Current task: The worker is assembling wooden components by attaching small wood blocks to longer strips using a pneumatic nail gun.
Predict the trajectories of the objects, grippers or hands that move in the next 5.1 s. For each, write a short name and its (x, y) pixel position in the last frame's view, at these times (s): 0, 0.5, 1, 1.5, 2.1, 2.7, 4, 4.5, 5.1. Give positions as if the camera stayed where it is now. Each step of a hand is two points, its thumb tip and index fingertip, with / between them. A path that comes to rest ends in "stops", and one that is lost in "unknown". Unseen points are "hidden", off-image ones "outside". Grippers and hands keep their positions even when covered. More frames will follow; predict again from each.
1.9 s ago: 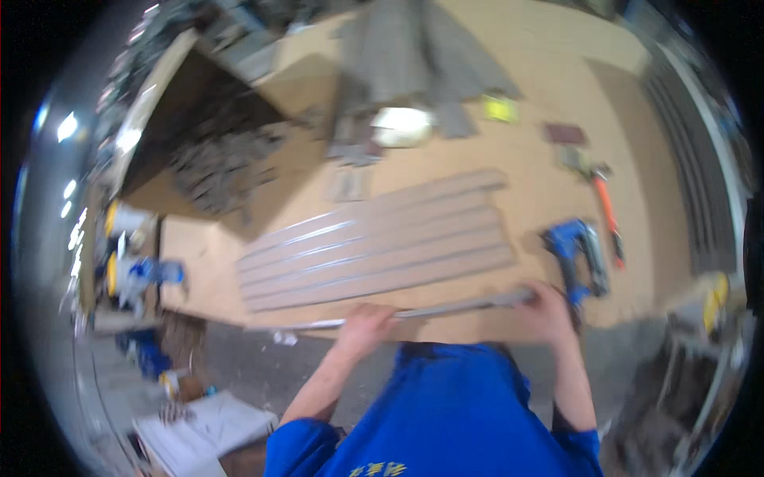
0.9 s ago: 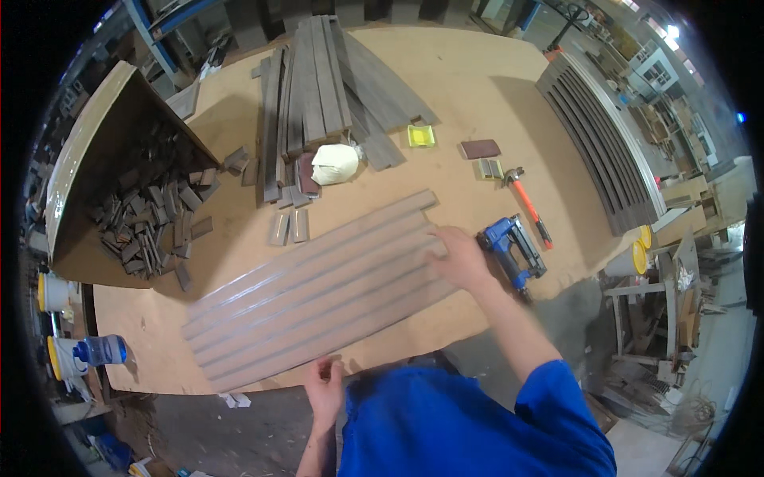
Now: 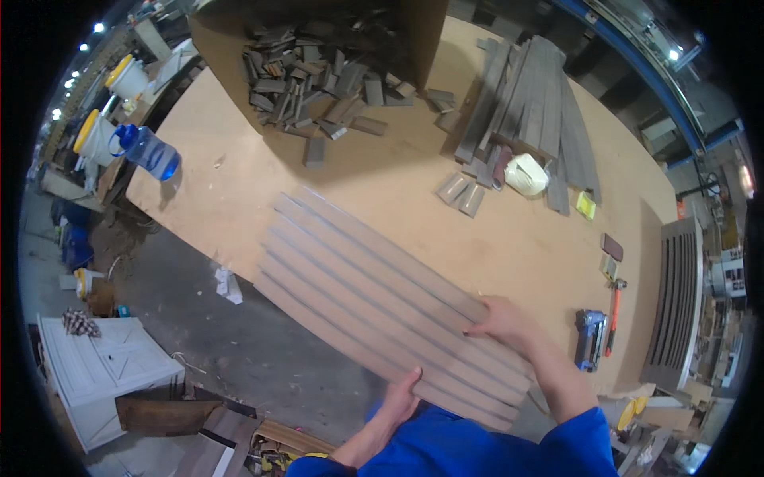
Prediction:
bunch of long wooden strips: (388, 310) (381, 300) (354, 271) (498, 300) (427, 279) (429, 285) (397, 275) (403, 273) (402, 269)
long wooden strip: (370, 358) (358, 342) (308, 334) (502, 270) (424, 237) (416, 237) (410, 230) stops
long wooden strip: (378, 340) hidden hidden hidden hidden hidden (405, 250) stops
long wooden strip: (412, 268) (412, 283) (415, 273) (506, 348) (424, 321) (427, 334) (453, 354) (454, 340) (454, 340)
left hand: (419, 369)/(418, 359) (411, 366)/(416, 358) (403, 404)/(398, 374) (464, 332)/(452, 316) (392, 259)/(386, 241) (378, 291)/(405, 258) (369, 329)/(384, 293) (364, 331)/(369, 298) (276, 301)/(276, 299)
right hand: (464, 332)/(473, 305) (435, 359)/(443, 330) (422, 411)/(430, 369) (444, 345)/(449, 329) (368, 273)/(369, 275) (372, 308)/(346, 322) (422, 350)/(409, 354) (433, 339)/(417, 351) (338, 301)/(334, 285)

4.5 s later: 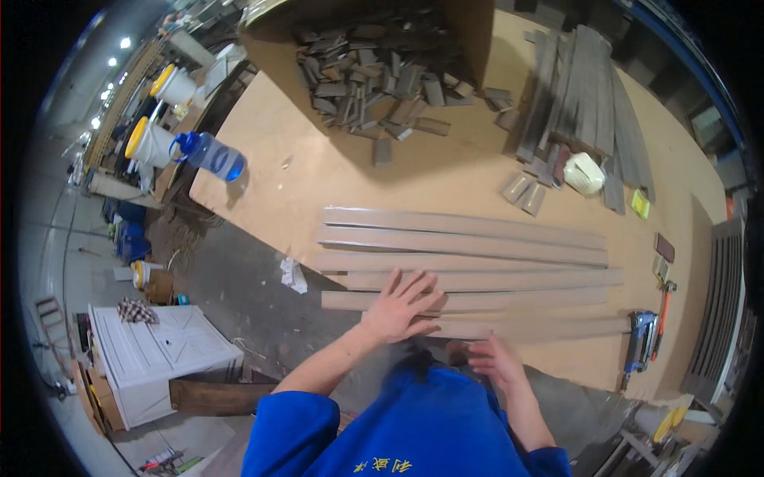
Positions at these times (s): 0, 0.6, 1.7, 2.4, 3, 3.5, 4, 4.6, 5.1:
bunch of long wooden strips: (466, 268) (464, 264) (458, 261) (466, 249) (471, 248) (471, 248) (471, 256) (457, 266) (443, 289)
long wooden strip: (472, 225) (472, 225) (473, 228) (476, 213) (481, 212) (481, 212) (481, 212) (482, 228) (455, 224)
long wooden strip: (469, 246) (469, 246) (466, 245) (473, 228) (477, 229) (477, 229) (477, 229) (469, 243) (451, 254)
long wooden strip: (519, 328) (519, 328) (519, 328) (519, 328) (512, 337) (495, 324) (464, 299) (462, 313) hidden
left hand: (427, 323)/(434, 293) (344, 294)/(343, 291) (375, 271)/(363, 238) (393, 276)/(388, 238) (400, 324)/(404, 295) (353, 302)/(366, 285) (406, 278)/(417, 251) (444, 224)/(442, 197) (481, 196)/(479, 181)
right hand: (491, 333)/(475, 344) (404, 295)/(401, 280) (439, 246)/(453, 218) (449, 237)/(461, 209) (481, 346)/(496, 324) (455, 332)/(467, 310) (542, 310)/(565, 300) (534, 280)/(557, 260) (521, 221)/(528, 197)

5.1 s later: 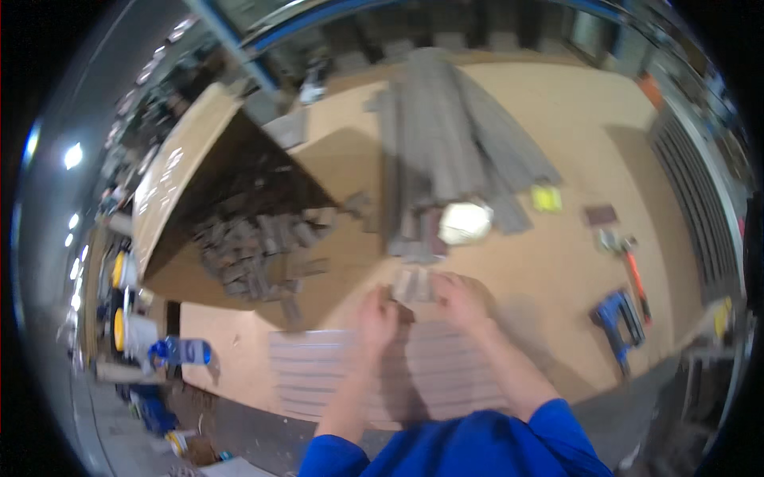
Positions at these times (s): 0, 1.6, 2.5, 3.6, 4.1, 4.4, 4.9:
long wooden strip: (382, 337) (415, 331) (449, 324) (452, 320) stops
small wood block: (423, 285) (557, 281) (550, 304) (553, 300) (552, 300) hidden hidden
left hand: (393, 303)/(388, 289) (483, 329)/(479, 314) (504, 328)/(509, 302) (504, 324)/(509, 299) (500, 324)/(505, 300) (504, 324)/(508, 296) (505, 321)/(512, 299)
right hand: (441, 303)/(437, 279) (562, 302)/(570, 280) (548, 319)/(543, 297) (545, 317)/(543, 298) (543, 318)/(543, 297) (538, 331)/(542, 307) (535, 321)/(541, 310)

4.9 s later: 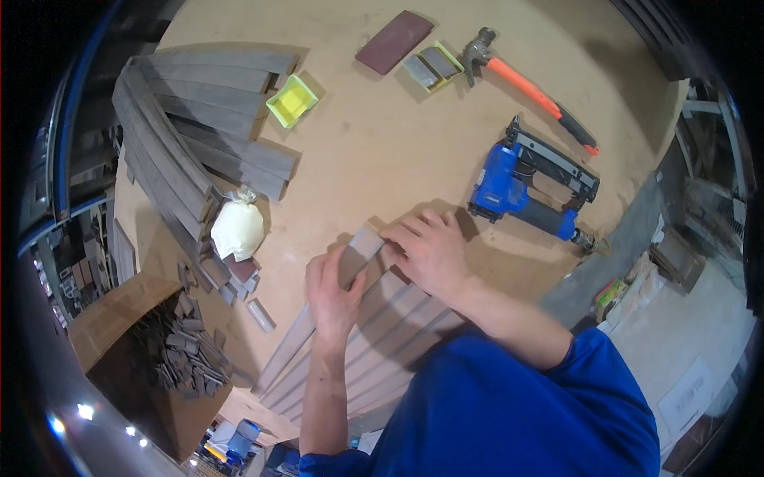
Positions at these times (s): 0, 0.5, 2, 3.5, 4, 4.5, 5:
blue pneumatic nail gun: (534, 184) (534, 184) (394, 243) (371, 273) (367, 270) (379, 279) (456, 165)
left hand: (361, 272)/(343, 249) (361, 268)/(345, 247) (382, 256)/(360, 239) (379, 256)/(351, 237) (381, 256)/(355, 236) (380, 254)/(351, 236) (345, 296)/(318, 279)
right hand: (391, 249)/(386, 234) (391, 247)/(388, 234) (392, 258)/(368, 213) (371, 285)/(349, 241) (368, 283)/(348, 237) (382, 292)/(359, 247) (454, 191)/(439, 124)

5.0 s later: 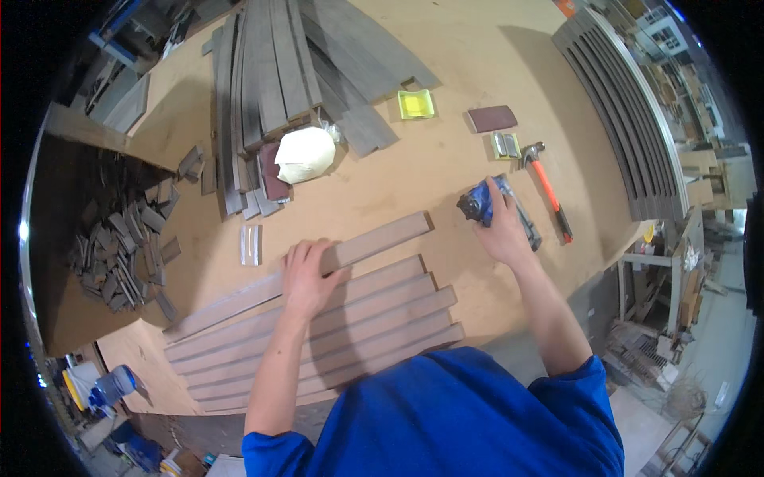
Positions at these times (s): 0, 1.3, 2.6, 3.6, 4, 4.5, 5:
long wooden strip: (302, 272) (278, 264) stops
long wooden strip: (298, 306) (303, 310) (302, 298) (308, 294) stops
small wood block: hidden (409, 294) (411, 249) (413, 252) hidden hidden hidden
left hand: (343, 273)/(332, 243) (359, 295)/(355, 277) (376, 279)/(373, 251) (377, 280)/(375, 249) (376, 280)/(374, 250) (378, 277)/(374, 249) (380, 276)/(374, 249)
right hand: (476, 227)/(490, 181) (410, 314)/(428, 270) (422, 264)/(409, 236) (413, 268)/(409, 240) (414, 275)/(413, 256) stops

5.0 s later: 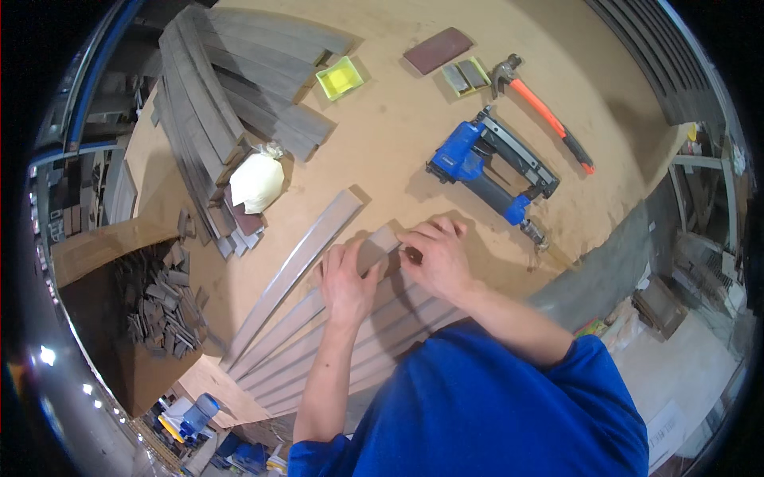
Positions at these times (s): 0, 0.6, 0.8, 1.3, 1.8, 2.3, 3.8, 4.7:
blue pneumatic nail gun: (492, 167) (488, 157) (472, 159) (432, 231) (419, 233) (430, 246) (398, 267) (486, 179)
long wooden strip: (312, 305) (310, 304) (310, 305) (311, 305) (310, 306) (309, 306) (302, 312) (292, 306)
left hand: (376, 265)/(360, 242) (382, 260)/(366, 236) (382, 259)/(366, 234) (389, 261)/(374, 239) (391, 261)/(374, 234) (392, 257)/(375, 229) (382, 263)/(366, 240) (351, 260)/(322, 231)
right hand: (406, 257)/(401, 240) (479, 189)/(476, 138) (479, 182)/(468, 121) (420, 252)/(404, 209) (415, 253)/(391, 209) (423, 268)/(406, 222) (394, 287)/(376, 244) (437, 234)/(428, 199)

